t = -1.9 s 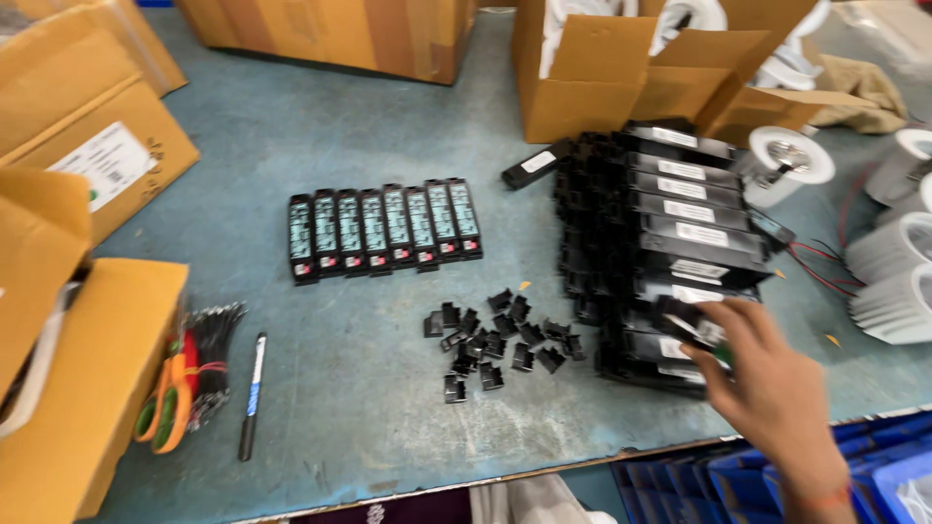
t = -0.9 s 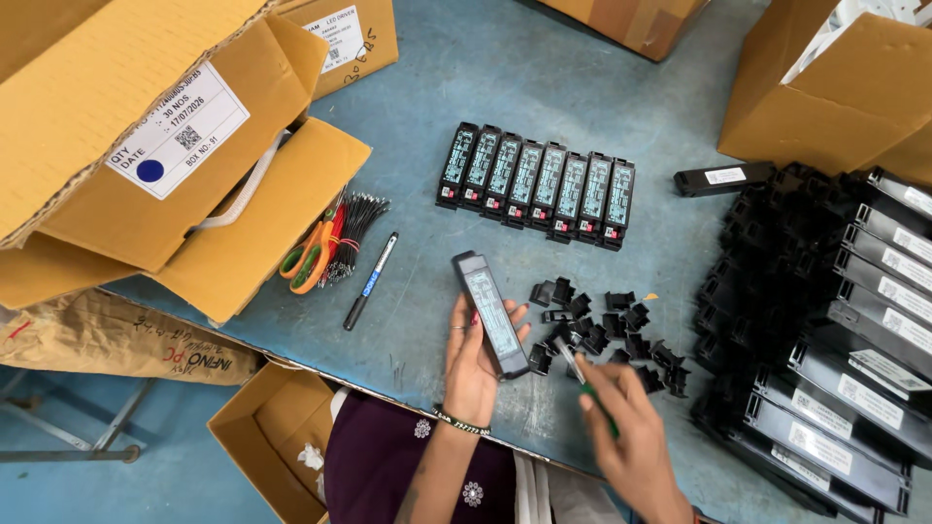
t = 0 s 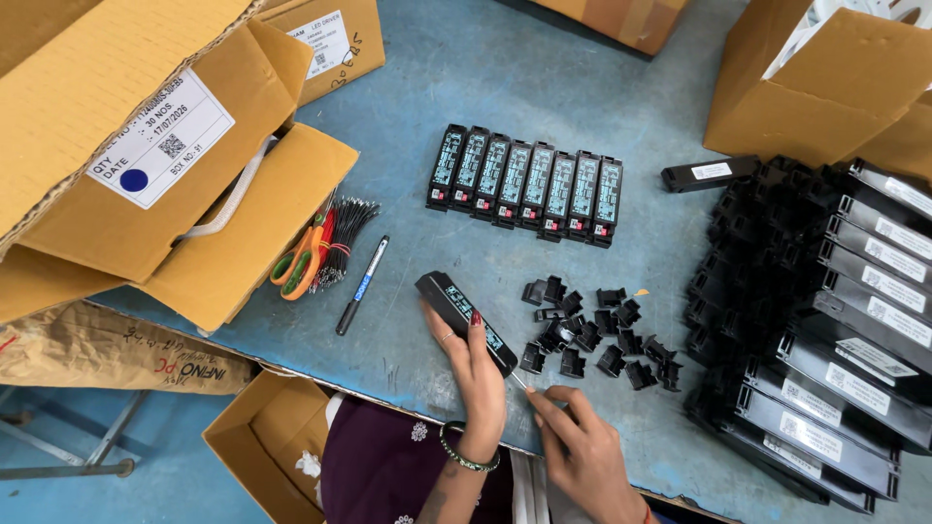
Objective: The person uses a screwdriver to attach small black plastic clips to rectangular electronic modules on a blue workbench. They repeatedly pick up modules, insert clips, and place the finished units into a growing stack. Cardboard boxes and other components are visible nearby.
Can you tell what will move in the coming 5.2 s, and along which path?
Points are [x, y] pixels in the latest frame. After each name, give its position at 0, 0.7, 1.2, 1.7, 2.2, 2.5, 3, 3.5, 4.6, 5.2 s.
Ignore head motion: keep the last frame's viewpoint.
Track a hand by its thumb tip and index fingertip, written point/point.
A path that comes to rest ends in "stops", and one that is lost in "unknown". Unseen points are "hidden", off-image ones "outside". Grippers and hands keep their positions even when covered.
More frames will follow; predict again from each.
green-handled screwdriver: [542, 402] [530, 407] [535, 381] [541, 366] [583, 381] [574, 382] [514, 382] [528, 369] [571, 390] [539, 413]
black LED driver module: [466, 323] [456, 341] [464, 318] [463, 315] [463, 310] [461, 307] [459, 316] [460, 314] [451, 323] [446, 373]
small black plastic clip: [502, 361] [491, 377] [502, 351] [505, 350] [502, 349] [497, 355] [507, 332] [517, 309] stops
left hand: [473, 322]/[432, 300] [464, 338]/[469, 307] [494, 319]/[497, 292] [501, 314]/[506, 294] [518, 361]/[507, 333] [496, 318]/[504, 316] [475, 328]/[483, 304] [485, 325]/[487, 298] [483, 372]/[485, 318] [454, 337]/[445, 301]
right hand: [541, 421]/[530, 395] [537, 429]/[516, 399] [532, 406]/[520, 376] [542, 375]/[522, 364] [580, 393]/[567, 369] [575, 401]/[562, 376] [517, 404]/[503, 384] [533, 388]/[512, 360] [570, 404]/[561, 376] [542, 431]/[531, 403]

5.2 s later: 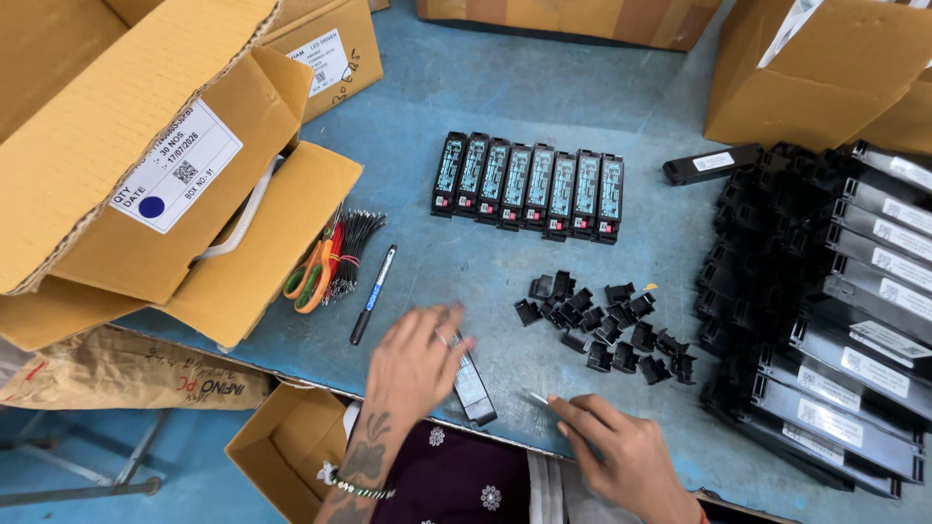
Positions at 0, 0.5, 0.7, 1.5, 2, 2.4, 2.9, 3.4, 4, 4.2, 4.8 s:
green-handled screwdriver: [559, 412] [551, 407] [550, 407] [552, 378] [616, 363] [607, 363] [596, 362] [626, 368] [865, 460] [884, 409] [827, 421]
black LED driver module: [465, 377] [474, 341] [475, 340] [470, 335] [468, 333] [477, 344] [411, 168] [426, 178] [430, 171] stops
small black plastic clip: [479, 412] [505, 376] [508, 375] [514, 366] [530, 336] [531, 313] [531, 313] [531, 313] hidden hidden hidden
left hand: [469, 342]/[458, 307] [499, 340]/[500, 311] [500, 341]/[500, 310] [524, 374]/[520, 317] [540, 341]/[526, 326] [489, 391]/[502, 321] [418, 188]/[397, 173] [431, 198]/[409, 168] [559, 326]/[565, 300] [575, 358]/[587, 341] [563, 355]/[578, 338]
right hand: [564, 429]/[551, 403] [554, 427]/[540, 405] [549, 423]/[539, 402] [552, 392]/[541, 380] [606, 367]/[607, 344] [604, 373]/[606, 350] [596, 376]/[597, 353] [626, 390]/[634, 365] [854, 429]/[878, 411] [860, 382]/[885, 362] [828, 401]/[815, 367]

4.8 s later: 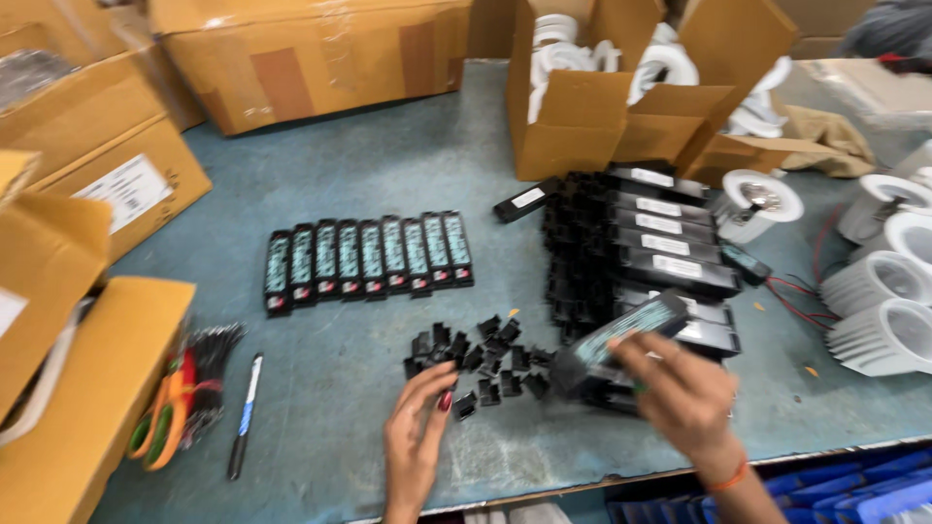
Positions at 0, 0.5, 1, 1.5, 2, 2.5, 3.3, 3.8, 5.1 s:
green-handled screwdriver: [635, 378] [455, 482] [442, 459] [472, 434] [484, 400] [466, 386] [434, 461] [442, 446] [459, 389]
black LED driver module: [619, 339] [352, 411] [345, 417] [387, 379] [372, 372] [419, 440] [337, 427] [346, 410] [413, 369]
small black plastic clip: hidden [378, 452] [384, 441] [423, 415] [438, 396] hidden hidden hidden hidden
small black plastic clip: hidden hidden hidden hidden [345, 332] [358, 374] [380, 448] [396, 433] hidden
left hand: [446, 401]/[456, 381] [341, 409]/[356, 390] [334, 417]/[340, 390] [404, 377]/[394, 370] [370, 368]/[387, 352] [359, 464]/[397, 395] [291, 425]/[323, 381] [312, 408]/[337, 370] [402, 347]/[421, 340]
right hand: [634, 363]/[613, 342] [453, 483]/[442, 455] [447, 465]/[432, 449] [458, 444]/[448, 430] [474, 405]/[464, 382] [459, 428]/[442, 387] [441, 483]/[421, 454] [445, 463]/[423, 438] [456, 405]/[444, 376]

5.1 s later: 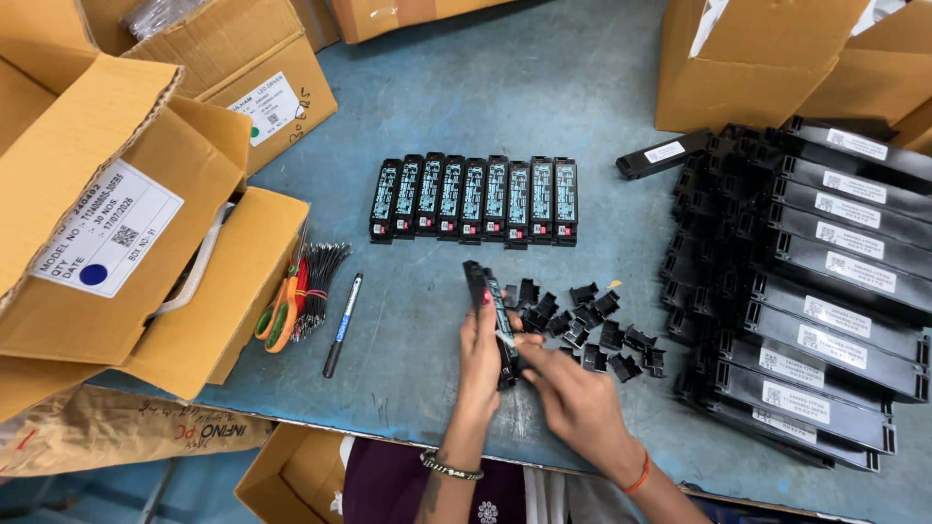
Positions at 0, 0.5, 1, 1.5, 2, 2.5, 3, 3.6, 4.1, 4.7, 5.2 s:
green-handled screwdriver: [536, 358] [516, 391] [500, 400] [540, 385] [564, 374] [557, 378] [559, 375] [655, 391] [778, 417] [729, 412] [715, 428]
black LED driver module: [492, 323] [435, 333] [435, 338] [426, 333] [364, 199] [389, 194] [380, 188] stops
left hand: [484, 298]/[505, 293] [404, 322]/[442, 289] [407, 327]/[441, 291] [421, 319]/[430, 291] [366, 179]/[357, 167] [378, 171]/[368, 162] [391, 190]/[370, 158] [390, 219]/[354, 179] [405, 316]/[398, 294] [422, 333]/[423, 315] [422, 331]/[424, 316]
right hand: [529, 373]/[522, 342] [520, 407]/[502, 373] [501, 417]/[480, 390] [535, 402]/[525, 372] [560, 391]/[555, 366] [559, 395]/[550, 371] [560, 394]/[554, 367] [655, 389]/[655, 376] [755, 415]/[773, 364] [719, 419]/[731, 366] [734, 426]/[727, 376]

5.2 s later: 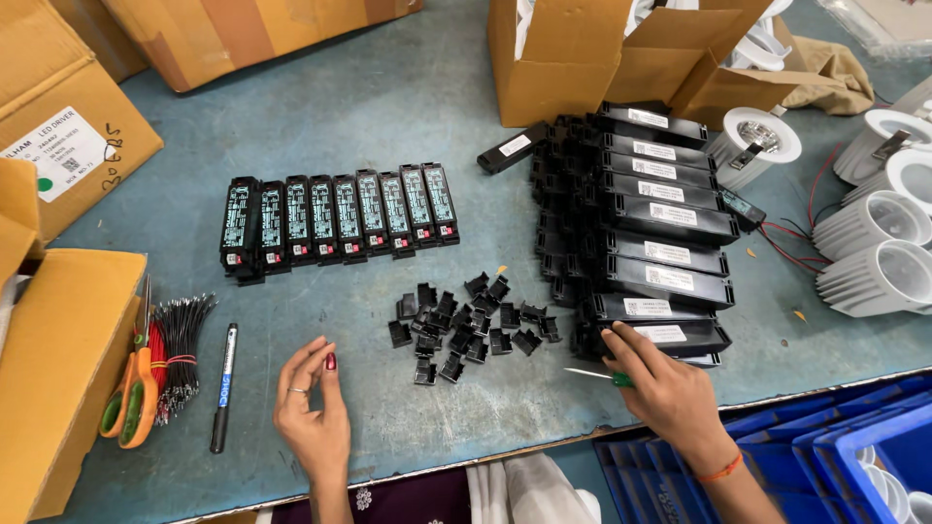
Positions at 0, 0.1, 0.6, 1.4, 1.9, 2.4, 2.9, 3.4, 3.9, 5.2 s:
green-handled screwdriver: [609, 377] [618, 387] [626, 345] [468, 381] [425, 415] [426, 413] [452, 388] [450, 366] [441, 407] [413, 405]
black LED driver module: [663, 339] [666, 345] [554, 362] [356, 340] [342, 363] [346, 365] [376, 340] [344, 344] [333, 350] [336, 351]
small black plastic clip: hidden hidden hidden [373, 391] [370, 399] [376, 398] [404, 385] [449, 414] hidden hidden
left hand: [329, 364]/[327, 348] [330, 366]/[328, 350] [495, 386]/[511, 369] [318, 350]/[350, 330] [303, 367]/[332, 329] [309, 368]/[335, 332] [369, 335]/[381, 332] [320, 338]/[350, 315] [302, 351]/[330, 318] [304, 354]/[332, 317]
right hand: [622, 371]/[607, 330] [641, 374]/[624, 334] [587, 343]/[583, 318] [460, 387]/[451, 360] [431, 433]/[414, 410] [429, 430]/[409, 410] [443, 405]/[425, 388] [448, 381]/[432, 357] [440, 410]/[423, 392] [419, 417]/[394, 401]

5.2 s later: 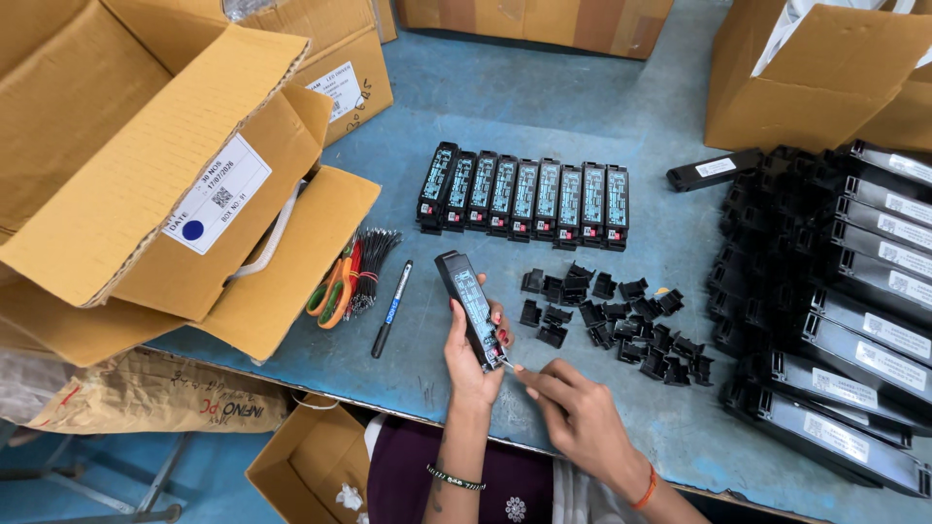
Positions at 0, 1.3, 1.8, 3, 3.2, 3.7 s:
green-handled screwdriver: [536, 381] [536, 409] [525, 404] [582, 364] [567, 371] [555, 374]
black LED driver module: [472, 309] [450, 339] [448, 339] [468, 301] [461, 270] [466, 271]
small black plastic clip: [450, 262] [483, 375] [477, 376] [517, 328] stops
left hand: [451, 302]/[480, 277] [417, 324]/[452, 301] [415, 324]/[453, 301] [458, 279]/[468, 275] [483, 279]/[462, 260] [472, 284]/[473, 251]
right hand: [539, 394]/[520, 370] [535, 424]/[527, 394] [519, 419]/[508, 392] [576, 374]/[569, 349] [565, 385]/[559, 360] [554, 390]/[547, 365]

